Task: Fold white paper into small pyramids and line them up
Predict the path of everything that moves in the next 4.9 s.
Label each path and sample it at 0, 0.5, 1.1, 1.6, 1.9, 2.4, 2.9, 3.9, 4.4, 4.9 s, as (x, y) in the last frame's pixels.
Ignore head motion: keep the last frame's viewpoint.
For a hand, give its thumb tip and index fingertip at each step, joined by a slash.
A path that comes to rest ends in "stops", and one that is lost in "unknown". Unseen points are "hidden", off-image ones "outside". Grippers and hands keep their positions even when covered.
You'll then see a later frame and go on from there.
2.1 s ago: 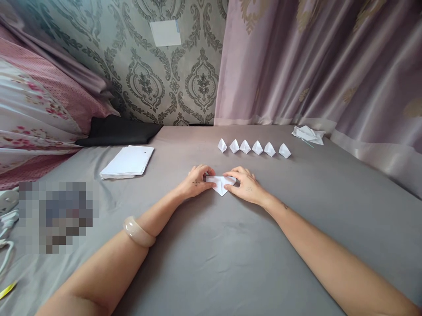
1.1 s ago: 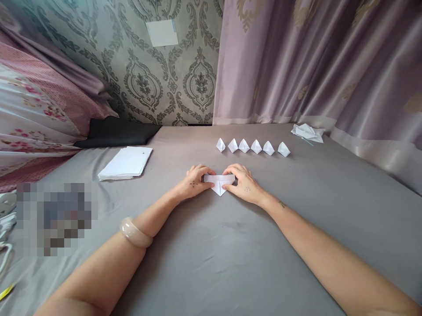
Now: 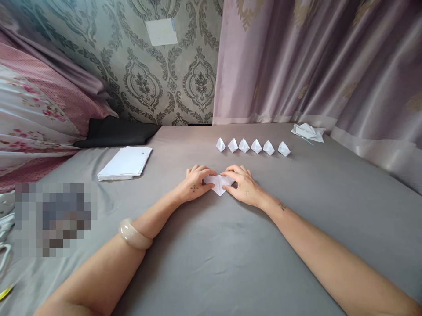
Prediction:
white paper being folded: (220, 184) (219, 184) (219, 184) (219, 185) (219, 186) (220, 185) (219, 182) (221, 186) (223, 180) (224, 177)
left hand: (213, 185)/(218, 177) (213, 185)/(216, 178) (216, 182)/(215, 181) (213, 181)/(211, 185) (210, 181)/(212, 185) (199, 188)/(207, 191) (205, 194)/(207, 197) (215, 186)/(209, 183) (217, 180)/(214, 183) (214, 178)/(213, 182)
right hand: (224, 186)/(220, 177) (224, 186)/(221, 179) (220, 181)/(220, 181) (223, 182)/(220, 184) (229, 182)/(219, 185) (239, 187)/(228, 191) (219, 193)/(215, 182) (231, 185)/(223, 171) (232, 182)/(227, 178) (238, 180)/(232, 186)

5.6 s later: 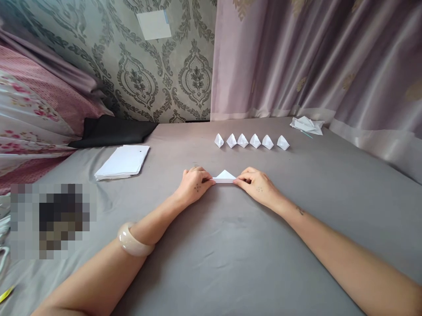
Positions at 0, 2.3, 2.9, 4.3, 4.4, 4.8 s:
white paper being folded: (225, 177) (225, 178) (226, 176) (226, 170) (224, 165) (238, 182)
right hand: (235, 181)/(235, 186) (239, 180)/(246, 185) (237, 185)/(231, 189) (250, 175)/(244, 170) (246, 173)/(242, 165) (238, 177)/(235, 183)

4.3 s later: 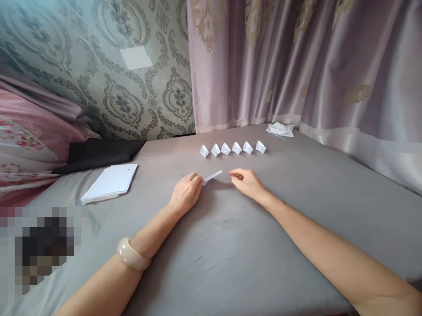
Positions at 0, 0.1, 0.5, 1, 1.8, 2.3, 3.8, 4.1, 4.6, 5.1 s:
white paper being folded: (211, 177) (208, 173) (219, 187) (215, 190) (219, 195) (220, 197) (216, 199) (216, 200) (218, 197) (219, 201)
left hand: (203, 182)/(204, 186) (203, 179)/(203, 185) (215, 184)/(216, 190) (211, 182)/(212, 183) (214, 185)/(216, 185) (213, 185)/(217, 185) (212, 183)/(213, 187) (212, 184)/(214, 189) (215, 184)/(217, 185) (214, 184)/(215, 185)
right hand: (232, 179)/(228, 175) (228, 178)/(225, 171) (218, 181)/(217, 188) (219, 184)/(214, 186) (218, 186)/(215, 186) (223, 186)/(215, 187) (216, 188)/(217, 184) (219, 189)/(213, 186) (221, 188)/(211, 183) (214, 186)/(212, 187)

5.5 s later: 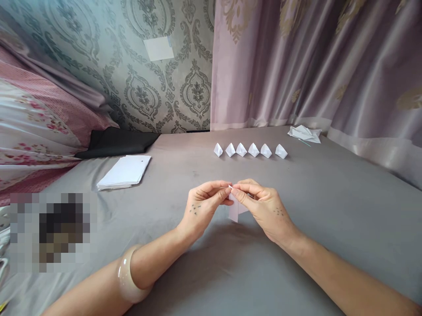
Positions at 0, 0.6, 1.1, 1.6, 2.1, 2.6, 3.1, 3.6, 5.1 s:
white paper being folded: (235, 206) (237, 216) (242, 225) (242, 215) (235, 186) (230, 186) (232, 190) (231, 188) (237, 199)
left hand: (232, 190)/(232, 187) (231, 190)/(224, 200) (232, 191)/(224, 207) (228, 186)/(221, 202) (231, 198)/(224, 203) (225, 181)/(229, 179) (227, 185)/(234, 185) (228, 186)/(235, 183) (231, 190)/(237, 188)
right hand: (233, 190)/(229, 192) (229, 193)/(236, 207) (229, 196)/(234, 211) (236, 187)/(233, 205) (228, 197)/(226, 196) (226, 195)/(224, 196) (242, 187)/(242, 187) (240, 194)/(237, 193) (240, 191)/(234, 191)

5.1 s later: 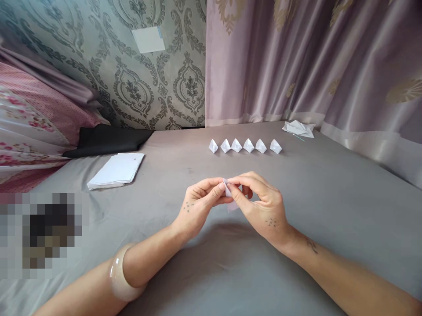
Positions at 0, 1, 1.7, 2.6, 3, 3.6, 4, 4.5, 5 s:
left hand: (225, 186)/(230, 184) (221, 180)/(227, 181) (221, 179)/(227, 182) (227, 184)/(227, 181) (228, 187)/(231, 184) (225, 184)/(223, 189) (226, 182)/(226, 185) stops
right hand: (233, 186)/(227, 186) (239, 192)/(220, 184) (240, 192)/(225, 189) (232, 187)/(227, 189) (231, 184)/(232, 186) (235, 192)/(221, 184) (236, 189)/(223, 182) (230, 188)/(224, 184) (231, 186)/(223, 184)

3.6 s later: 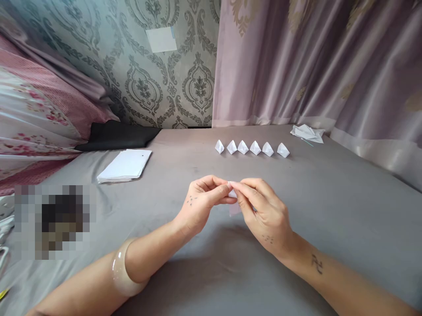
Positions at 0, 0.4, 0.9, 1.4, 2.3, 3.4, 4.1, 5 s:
white paper being folded: (234, 197) (232, 197) (232, 200) (234, 201) (236, 199) (236, 203) (229, 211) (225, 216)
left hand: (233, 185)/(231, 190) (235, 184)/(234, 186) (235, 183)/(234, 187) (235, 182)/(232, 187) (232, 182)/(231, 186) (232, 181)/(230, 187) (228, 184)/(221, 194) (228, 183)/(212, 196)
right hand: (243, 194)/(230, 185) (244, 191)/(232, 183) (239, 190)/(233, 185) (239, 188)/(232, 185) (240, 185)/(233, 184) (238, 187)/(232, 183) (226, 190)/(232, 202) (226, 193)/(222, 197)

